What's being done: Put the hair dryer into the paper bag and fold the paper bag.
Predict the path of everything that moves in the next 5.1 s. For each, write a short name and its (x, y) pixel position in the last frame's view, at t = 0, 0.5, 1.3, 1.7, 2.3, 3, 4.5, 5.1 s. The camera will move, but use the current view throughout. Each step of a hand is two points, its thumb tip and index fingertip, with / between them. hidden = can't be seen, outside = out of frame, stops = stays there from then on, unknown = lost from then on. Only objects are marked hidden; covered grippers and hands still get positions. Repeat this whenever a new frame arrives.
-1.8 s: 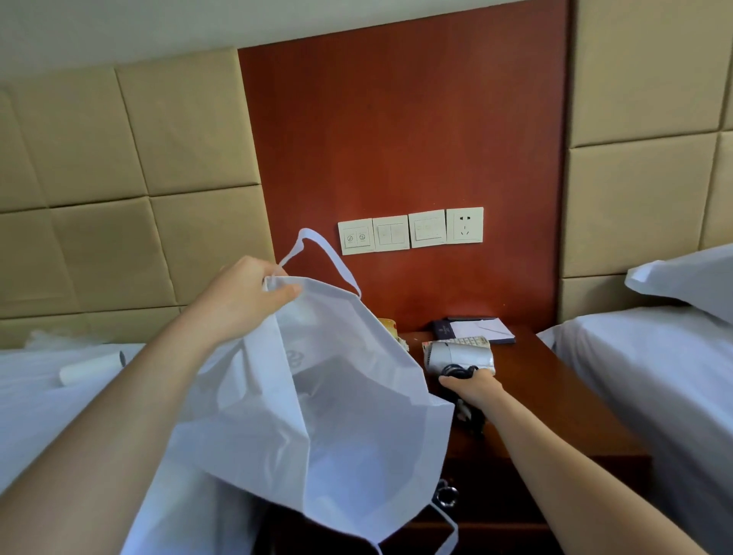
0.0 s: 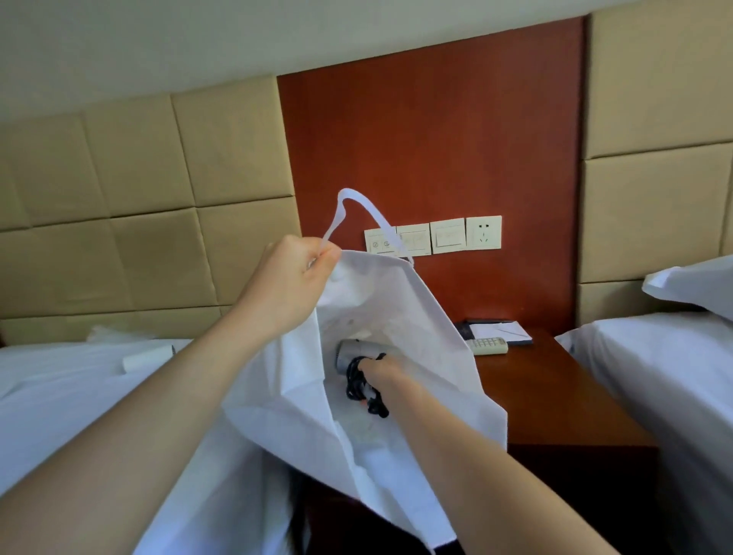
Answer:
silver hair dryer with black cord: (363, 360) (350, 368) (330, 378) (327, 412) hidden hidden hidden hidden
white paper bag with gold logo: (361, 395) (320, 383) (308, 415) (348, 478) (364, 465) (363, 469) (374, 422) (341, 375)
left hand: (328, 247)/(313, 277) (307, 272)/(279, 297) (295, 288)/(267, 312) (335, 360)/(305, 391) (308, 429)/(298, 425) (292, 493)/(291, 500) (261, 426)/(272, 431) (257, 378)/(263, 359)

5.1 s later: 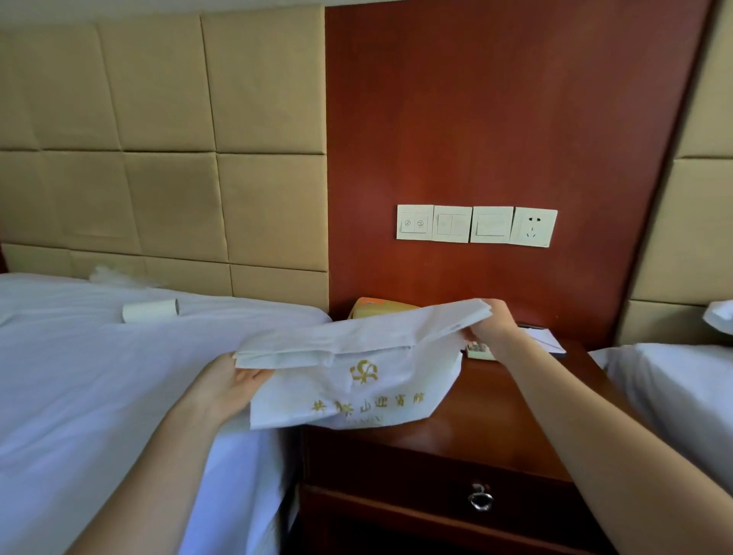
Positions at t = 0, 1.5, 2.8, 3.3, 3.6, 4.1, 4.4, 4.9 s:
white paper bag with gold logo: (361, 368) (350, 382) (472, 401) (463, 403) (458, 400) (459, 406) (454, 406) (453, 405)
left hand: (267, 361)/(275, 339) (260, 344)/(259, 362) (374, 363)/(352, 359) (524, 402)/(506, 374) (516, 393)/(498, 368) (495, 384)/(478, 363) (465, 385)/(441, 369) (455, 390)/(430, 361)
right hand: (464, 318)/(455, 315) (440, 349)/(420, 345) (578, 361)/(562, 384) (626, 432)/(617, 430) (592, 439)/(596, 431) (608, 452)/(607, 470) (541, 381)/(543, 368) (505, 388)/(506, 374)

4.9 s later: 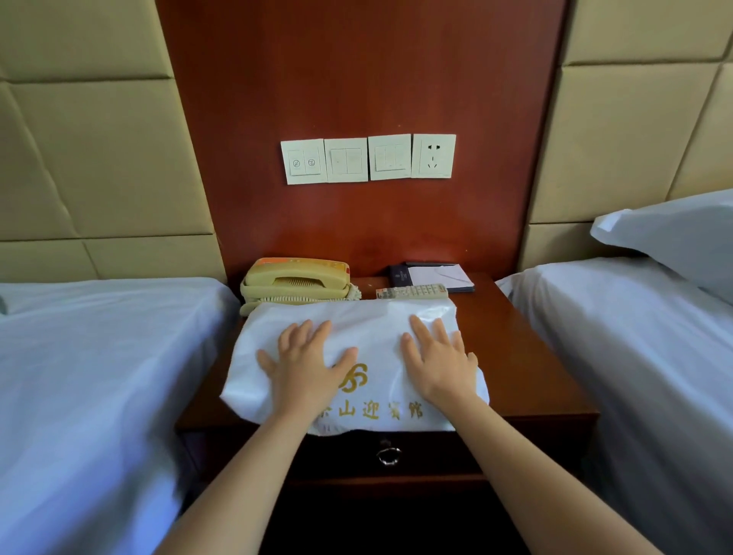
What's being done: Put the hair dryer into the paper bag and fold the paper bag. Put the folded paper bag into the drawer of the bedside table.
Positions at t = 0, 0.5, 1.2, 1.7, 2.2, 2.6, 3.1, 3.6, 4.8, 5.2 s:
white paper bag with gold logo: (355, 362) (359, 350) (364, 356) (364, 356) (364, 356) (364, 356) (361, 354) (366, 353) (401, 509) (419, 522)
wooden drawer with ring pull: (388, 453) (388, 453) (387, 450) (390, 506) outside outside outside stops
left hand: (354, 346)/(328, 319) (348, 347)/(329, 317) (332, 464)/(315, 434) (326, 507)/(314, 475) outside outside (312, 354)/(307, 358) (314, 325)/(257, 330) (270, 463)/(266, 497) (311, 497)/(291, 515)
right hand: (405, 334)/(409, 318) (435, 340)/(435, 321) (391, 445)/(384, 471) (397, 515)/outside outside outside (430, 348)/(439, 365) (421, 327)/(463, 311) (523, 480)/(522, 489) (536, 521)/(542, 523)

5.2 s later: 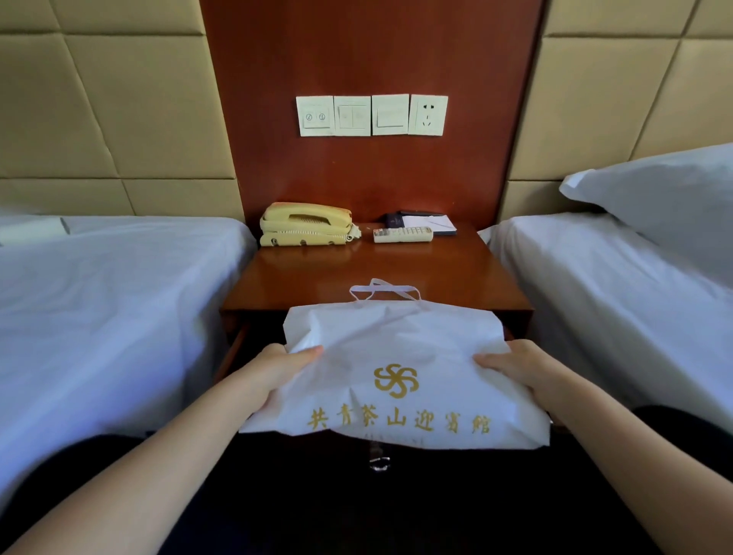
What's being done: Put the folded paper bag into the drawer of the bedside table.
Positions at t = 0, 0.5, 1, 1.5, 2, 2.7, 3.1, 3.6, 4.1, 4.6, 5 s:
white paper bag with gold logo: (395, 374) (391, 361) (390, 361) (390, 377) (393, 395) (391, 391) (387, 385) (388, 375) (392, 362) (392, 361) (393, 353)
wooden drawer with ring pull: (379, 455) (379, 455) (379, 455) (379, 455) (379, 455) (379, 455) (379, 455) (379, 455) (377, 409) (378, 407) (378, 395)
left hand: (321, 344)/(306, 361) (324, 343)/(304, 362) (319, 342)/(285, 296) (389, 354)/(378, 315) (390, 375)/(373, 351) (393, 345)/(389, 328) (412, 354)/(408, 332) (385, 347)/(371, 329) (356, 372)/(348, 335) (336, 377)/(318, 343) (368, 396)/(367, 345)
right hand: (472, 361)/(476, 363) (460, 345)/(465, 352) (442, 312)/(457, 278) (403, 336)/(404, 318) (391, 358)/(396, 351) (436, 324)/(439, 343) (449, 354)/(445, 348) (409, 348)/(441, 313) (402, 387)/(429, 329) (434, 383)/(447, 363) (410, 350)/(411, 328)

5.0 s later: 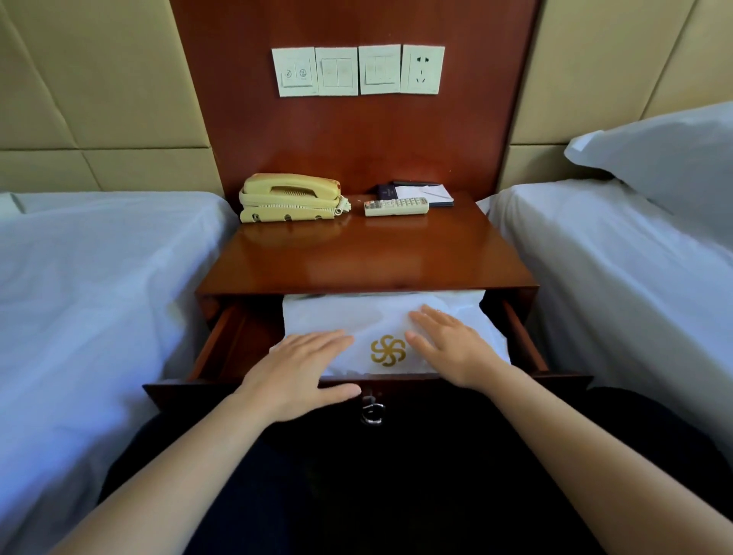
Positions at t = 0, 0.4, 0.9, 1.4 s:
white paper bag with gold logo: (388, 336) (387, 328) (385, 316) (384, 300)
wooden drawer with ring pull: (372, 387) (372, 368) (369, 347) (368, 313)
left hand: (361, 390)/(359, 330) (366, 378)/(372, 322) (370, 353)/(353, 332) (365, 317)/(347, 285)
right hand: (406, 334)/(407, 309) (396, 331)/(394, 308) (416, 312)/(415, 310) (397, 316)/(409, 269)

